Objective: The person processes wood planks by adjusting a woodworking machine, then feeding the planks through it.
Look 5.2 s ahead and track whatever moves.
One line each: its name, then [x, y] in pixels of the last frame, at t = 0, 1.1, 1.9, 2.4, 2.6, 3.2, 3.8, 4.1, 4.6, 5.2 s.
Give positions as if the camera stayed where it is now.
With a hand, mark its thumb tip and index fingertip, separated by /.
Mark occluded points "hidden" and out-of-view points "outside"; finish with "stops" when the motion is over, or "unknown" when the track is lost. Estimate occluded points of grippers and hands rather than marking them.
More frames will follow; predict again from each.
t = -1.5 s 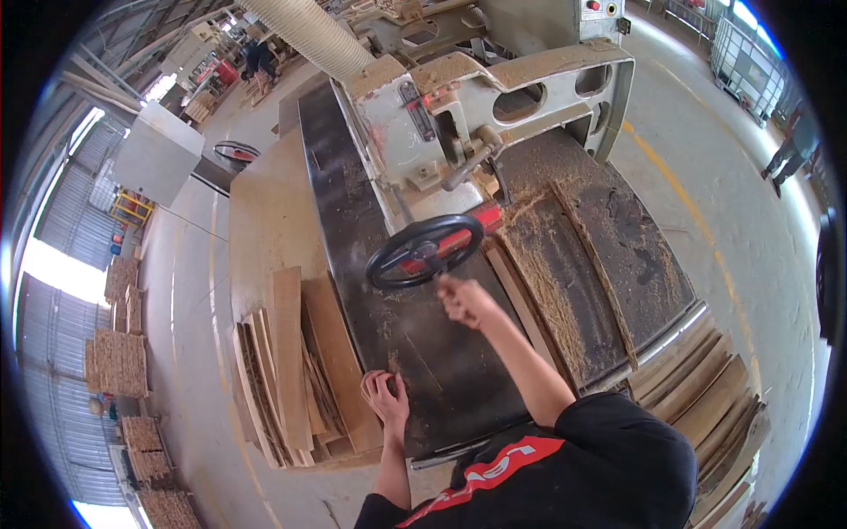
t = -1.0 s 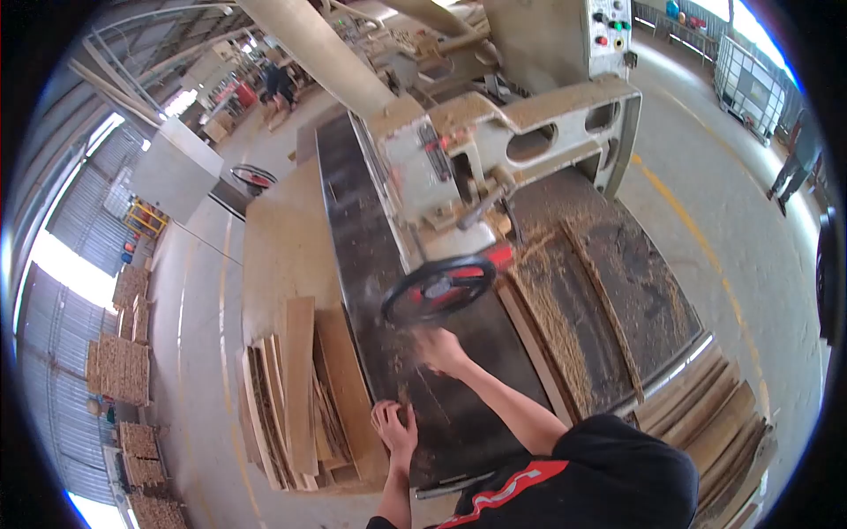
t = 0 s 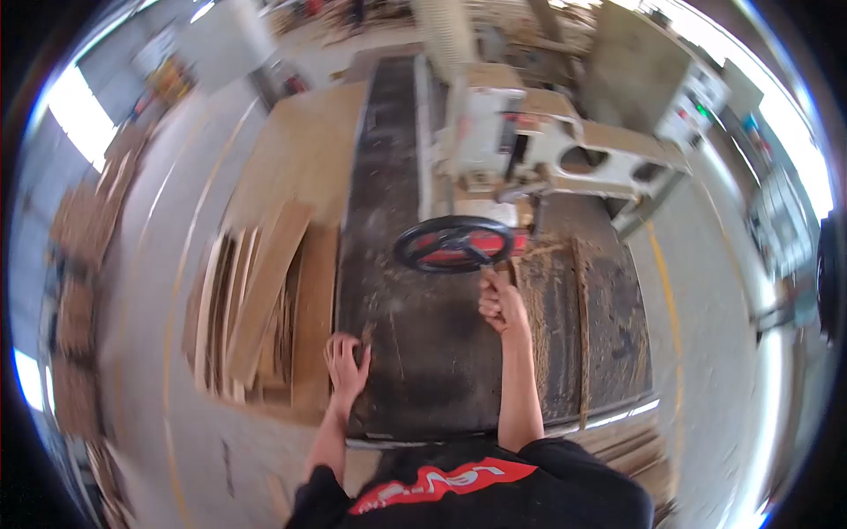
wide plank with dark edge: [266, 288] [266, 288] [319, 330] [361, 370] [379, 379] [416, 371] [387, 424] [376, 357] [400, 401] [462, 427]
long narrow wooden strip: [504, 280] [509, 357] [512, 369] stops
left hand: [368, 350]/[358, 346] [281, 339]/[256, 333] [336, 377]/[322, 347] [345, 392]/[397, 369] [368, 399]/[423, 385] [404, 394]/[430, 390] [368, 374]/[362, 353] [343, 329]/[367, 323] [416, 414]/[374, 383] [456, 489]/[434, 433]
right hand: [490, 269]/[487, 285] [513, 385]/[524, 375] [400, 446]/[407, 409] [415, 463]/[413, 432] [422, 478]/[433, 441] [459, 444]/[466, 429] [451, 485]/[440, 431] [426, 440]/[455, 414] [443, 456]/[456, 455] [473, 439]/[484, 419]

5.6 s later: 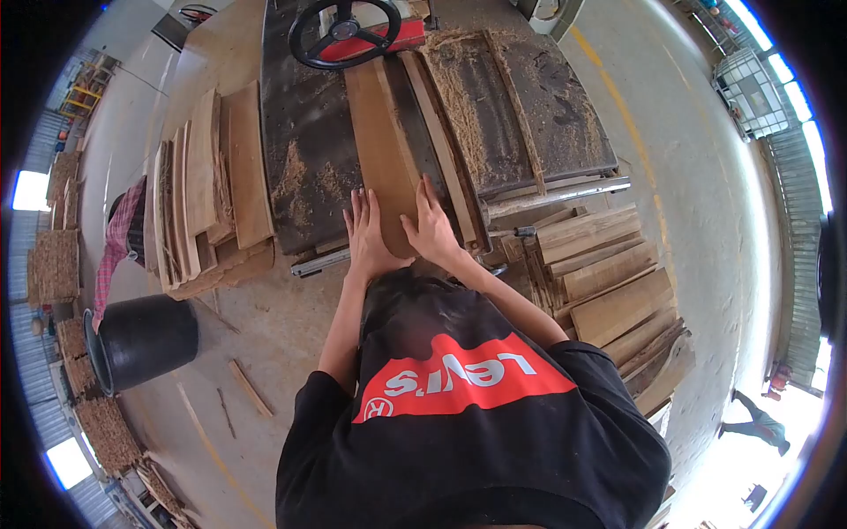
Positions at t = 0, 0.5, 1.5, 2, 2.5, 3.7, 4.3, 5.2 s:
wide plank with dark edge: [385, 156] [365, 117] [359, 89] [341, 59] [341, 59] hidden hidden hidden
long narrow wooden strip: [442, 145] [442, 145] [442, 145] [442, 145] [442, 145] [442, 145] [442, 145] [428, 119]
left hand: [411, 252]/[368, 188] [406, 221]/[359, 150] [383, 157]/[350, 108] [366, 114]/[340, 90] [361, 110]/[333, 94] [356, 112]/[332, 97] [269, 146]/[243, 149] [265, 173]/[243, 181]
right hand: [403, 217]/[423, 178] [399, 162]/[410, 137] [385, 132]/[402, 104] [391, 163]/[401, 140] [391, 164]/[399, 141] [391, 164]/[396, 142] [390, 163]/[397, 142] [426, 166]/[444, 143]

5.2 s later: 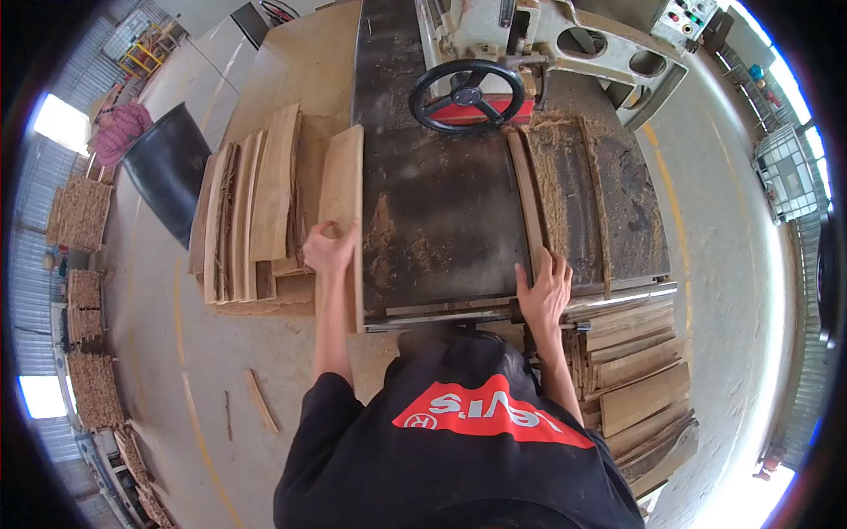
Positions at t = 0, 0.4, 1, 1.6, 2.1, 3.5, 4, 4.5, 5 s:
wide brown plank: [341, 222] [385, 246] [442, 245] [476, 232] [480, 222] [478, 191] [468, 164] [459, 143] hidden
long narrow wooden strip: [528, 212] [533, 213] [486, 214] [512, 220] [512, 214] [512, 204] [506, 198] [504, 202] [501, 203]
left hand: [354, 224]/[326, 224] [419, 275]/[363, 254] [485, 324]/[439, 278] [492, 342]/[480, 274] [492, 333]/[481, 265] [484, 246]/[473, 183] [480, 211]/[448, 169] [474, 205]/[443, 171] [463, 199]/[442, 176]
right hand: [525, 266]/[546, 248] [542, 269]/[553, 261] [500, 273]/[511, 254] [488, 284]/[504, 258] [495, 279]/[506, 256] [494, 282]/[504, 255] [493, 280]/[501, 256] [493, 280]/[499, 257] [492, 280]/[495, 260]

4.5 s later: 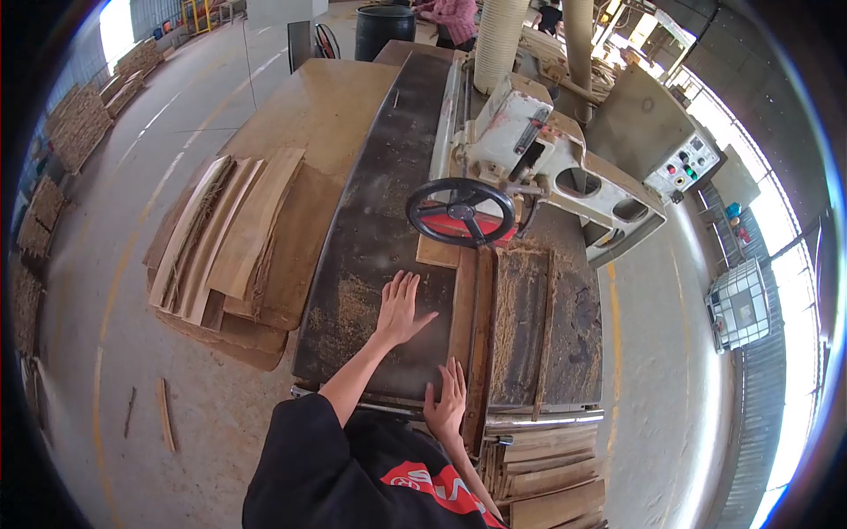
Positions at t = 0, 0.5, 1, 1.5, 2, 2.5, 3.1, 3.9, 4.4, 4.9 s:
pale plank with wavy edge: [254, 221] [254, 221] [254, 221] [258, 215] hidden hidden hidden hidden hidden [301, 273]
left hand: [433, 312]/[415, 273] [425, 304]/[412, 278] [275, 259]/[237, 235] [266, 266]/[228, 245] [500, 461]/[537, 438] [495, 474]/[531, 456] [496, 468]/[531, 452] [496, 469]/[531, 456] [468, 352]/[488, 318] [298, 347]/[289, 330]

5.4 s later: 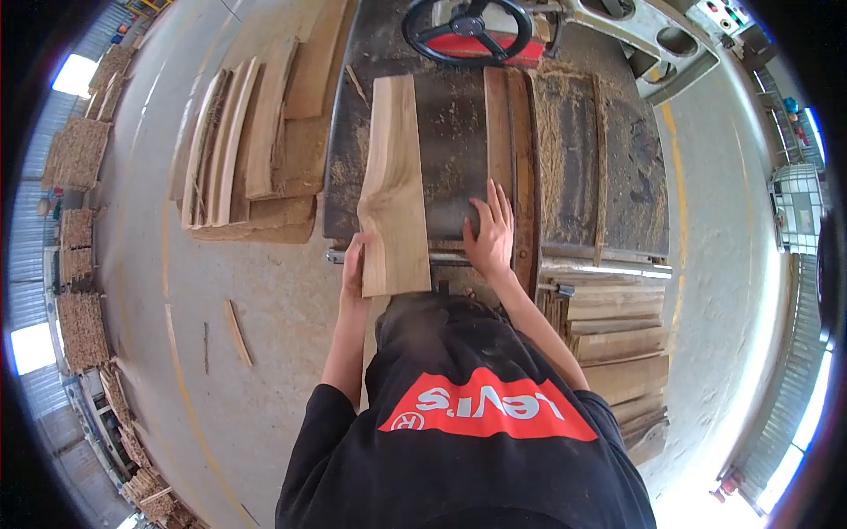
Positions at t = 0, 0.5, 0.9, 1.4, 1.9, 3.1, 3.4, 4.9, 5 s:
pale plank with wavy edge: [394, 185] [402, 199] [395, 199] [420, 203] [431, 190] [464, 108] [456, 92] hidden hidden
smooth straight-edged plank: [315, 60] [315, 60] [315, 60] [315, 60] [315, 60] [315, 60] [315, 60] [303, 205] [314, 210]
left hand: [368, 232]/[389, 226] [407, 251]/[393, 242] [391, 248]/[419, 254] [426, 247]/[420, 249] [440, 294]/[414, 231] [459, 162]/[445, 97] [411, 91]/[393, 65] [322, 252]/[348, 233] [345, 260]/[349, 246]
right hand: [472, 218]/[476, 200] [482, 248]/[469, 208] [486, 241]/[474, 205] [485, 223]/[484, 201] [508, 213]/[490, 196] [487, 216]/[482, 202] [480, 222]/[477, 206] [486, 253]/[482, 209] [490, 253]/[484, 209]

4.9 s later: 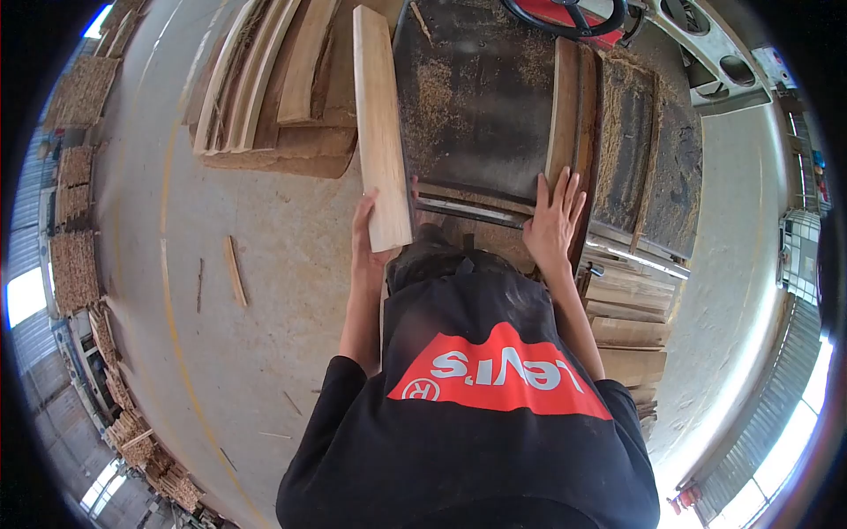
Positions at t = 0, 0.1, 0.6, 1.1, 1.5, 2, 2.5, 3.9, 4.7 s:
smooth straight-edged plank: [380, 130] [386, 135] [465, 131] [547, 151] [562, 132] [556, 102] [546, 71] hidden hidden
narrow plank with bark edge: [303, 56] [303, 56] [303, 56] [303, 56] [303, 56] [303, 56] [303, 56] [504, 130] [522, 127]
long narrow wooden strip: [562, 119] [564, 119] [584, 170] [595, 179] [594, 163] [585, 154] [587, 153] [592, 156] [564, 123]
left hand: [373, 189]/[400, 172] [395, 201]/[397, 187] [446, 225]/[413, 182] [522, 267]/[534, 207] [530, 223]/[542, 167] [535, 182]/[543, 126] [498, 75]/[497, 37] [514, 258]/[505, 170] [514, 255]/[517, 178]
right hand: [537, 218]/[543, 174] [540, 219]/[545, 175] [592, 246]/[594, 205] [584, 263]/[601, 235] [578, 257]/[601, 229] [568, 245]/[587, 227] [566, 237]/[584, 229] [571, 233]/[590, 224] [544, 206]/[559, 185]

